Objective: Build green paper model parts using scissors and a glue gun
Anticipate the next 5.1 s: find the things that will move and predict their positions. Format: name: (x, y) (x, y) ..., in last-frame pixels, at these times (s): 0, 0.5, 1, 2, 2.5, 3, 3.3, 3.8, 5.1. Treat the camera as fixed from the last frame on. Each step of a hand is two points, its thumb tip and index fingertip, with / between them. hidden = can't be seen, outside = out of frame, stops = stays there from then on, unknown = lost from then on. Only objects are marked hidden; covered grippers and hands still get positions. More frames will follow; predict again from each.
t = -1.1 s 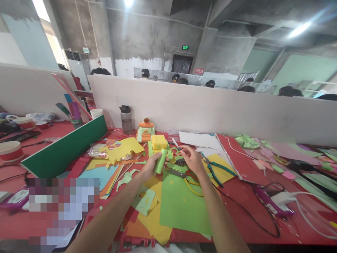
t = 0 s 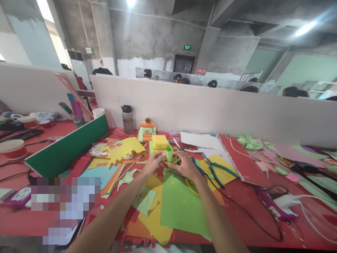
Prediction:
green paper tube: (169, 154) (164, 166) (163, 165) (162, 169) (165, 166) (165, 169) (166, 170) stops
left hand: (168, 153)/(167, 157) (157, 150)/(157, 151) (147, 168)/(152, 166) (146, 168)/(149, 166) (146, 168)/(150, 166) (145, 167)/(148, 167) (145, 167)/(148, 167) (145, 166)/(147, 165) (158, 157)/(159, 157)
right hand: (169, 163)/(170, 157) (165, 166)/(165, 158) (160, 169)/(160, 159) (161, 173)/(160, 161) (163, 169)/(161, 160) (165, 171)/(161, 157) (166, 173)/(161, 157) (166, 172)/(162, 157) (169, 173)/(164, 156)

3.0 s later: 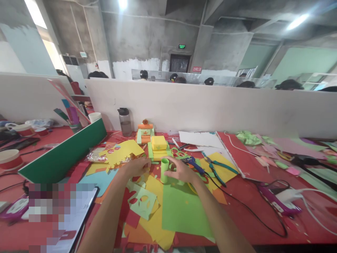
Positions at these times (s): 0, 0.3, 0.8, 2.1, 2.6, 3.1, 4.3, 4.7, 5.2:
small yellow paper disc: hidden hidden hidden hidden (164, 157) (160, 158) (158, 174) (159, 166) hidden
blue glue gun: (192, 163) (192, 163) (192, 163) (192, 163) (192, 163) (192, 163) (188, 161) (193, 152) (191, 145)
left hand: (145, 169)/(148, 169) (144, 170)/(147, 170) (144, 168)/(146, 168) (157, 158)/(158, 158) (163, 156)/(162, 153) (161, 154)/(160, 156) (157, 172)/(159, 172) (161, 163)/(159, 164) (156, 179)/(159, 176)
right hand: (164, 173)/(160, 158) (165, 175)/(160, 159) (166, 174)/(161, 158) (168, 175)/(163, 158) (168, 174)/(165, 159) (175, 170)/(171, 157) (192, 164)/(197, 166) (195, 155)/(198, 159) (193, 149)/(190, 146)

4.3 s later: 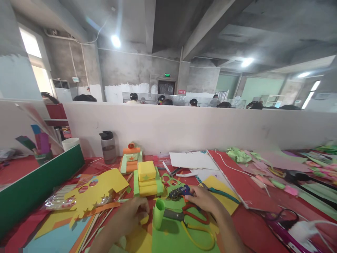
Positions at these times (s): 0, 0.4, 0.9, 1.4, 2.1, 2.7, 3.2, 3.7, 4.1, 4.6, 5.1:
green paper tube: (158, 214) (158, 214) (158, 214) (158, 214) (157, 206) (155, 199) (155, 199) (155, 199) (154, 197) (155, 198) (152, 195)
small yellow paper disc: (144, 219) (145, 208) hidden hidden hidden hidden hidden hidden hidden hidden hidden
blue glue gun: (182, 192) (186, 179) (183, 173) (186, 176) (184, 183) (184, 185) stops
left hand: (143, 216)/(147, 216) (147, 202)/(145, 203) (142, 228)/(147, 222) (153, 223)/(157, 197) (163, 214)/(163, 205) (159, 205)/(157, 195) (159, 205)/(156, 196) (158, 205)/(157, 196) (157, 204)/(155, 197) (157, 204)/(155, 202) (155, 201)/(153, 200)
right hand: (186, 196)/(192, 198) (189, 183)/(193, 189) (184, 179)/(182, 173) (183, 181)/(185, 189) (180, 187)/(179, 179) (178, 189)/(179, 184) (177, 189)/(178, 184) (177, 189)/(180, 190) stops

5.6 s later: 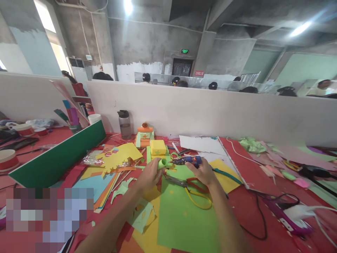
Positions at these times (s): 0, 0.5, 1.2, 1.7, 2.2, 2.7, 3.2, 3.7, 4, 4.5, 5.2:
left hand: (164, 168)/(163, 167) (163, 168)/(162, 167) (164, 169)/(163, 168) (165, 170)/(163, 168) (165, 170)/(163, 168) (166, 171)/(163, 169) (167, 172)/(163, 172) stops

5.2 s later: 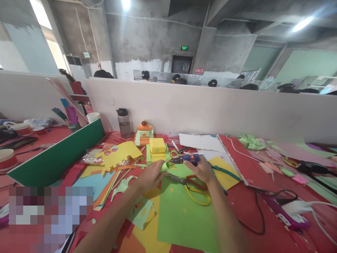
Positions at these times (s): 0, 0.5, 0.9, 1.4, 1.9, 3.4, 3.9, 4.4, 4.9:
green paper tube: (164, 167) (165, 166) (162, 163) (160, 161) (157, 158) (166, 166) (173, 163) stops
small yellow paper disc: hidden hidden hidden hidden hidden hidden (153, 186) (159, 170) (155, 163)
blue glue gun: (188, 160) (189, 158) (190, 158) (193, 160) (197, 150) (191, 173) stops
left hand: (167, 172)/(165, 169) (167, 171)/(165, 169) (165, 168)/(162, 167) (163, 165)/(162, 163) (163, 161)/(161, 157) (164, 164)/(162, 161) (153, 189)/(156, 181) (160, 171)/(159, 170) (158, 164)/(157, 165)
right hand: (184, 160)/(183, 160) (185, 160)/(189, 164) (186, 161)/(193, 167) (188, 164)/(191, 165) (190, 155)/(192, 156) (162, 169)/(160, 158) (169, 161)/(168, 161) (175, 155)/(167, 158) (176, 155)/(167, 158)

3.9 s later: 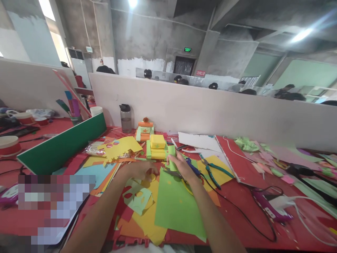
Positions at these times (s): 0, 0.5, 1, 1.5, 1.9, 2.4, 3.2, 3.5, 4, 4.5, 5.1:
green paper tube: (172, 157) (174, 158) (173, 158) (172, 159) (169, 158) (169, 164) (169, 166) stops
small yellow paper disc: (153, 177) (159, 163) (156, 156) (157, 153) (160, 153) (162, 163) (165, 166) stops
left hand: (153, 180)/(155, 173) (160, 163)/(158, 163) (159, 156)/(158, 158) (159, 154)/(158, 154) (159, 152)/(156, 153) (162, 160)/(159, 161) (166, 165)/(161, 163) (165, 164)/(160, 163) (166, 170)/(170, 159) (169, 175)/(173, 165) (169, 173)/(173, 163)
right hand: (169, 155)/(167, 155) (174, 150)/(167, 152) (175, 150)/(167, 153) (175, 151)/(166, 152) (165, 160)/(164, 151) (163, 167)/(166, 166) (164, 168)/(163, 166) (163, 169)/(162, 166) (163, 168)/(160, 162) stops

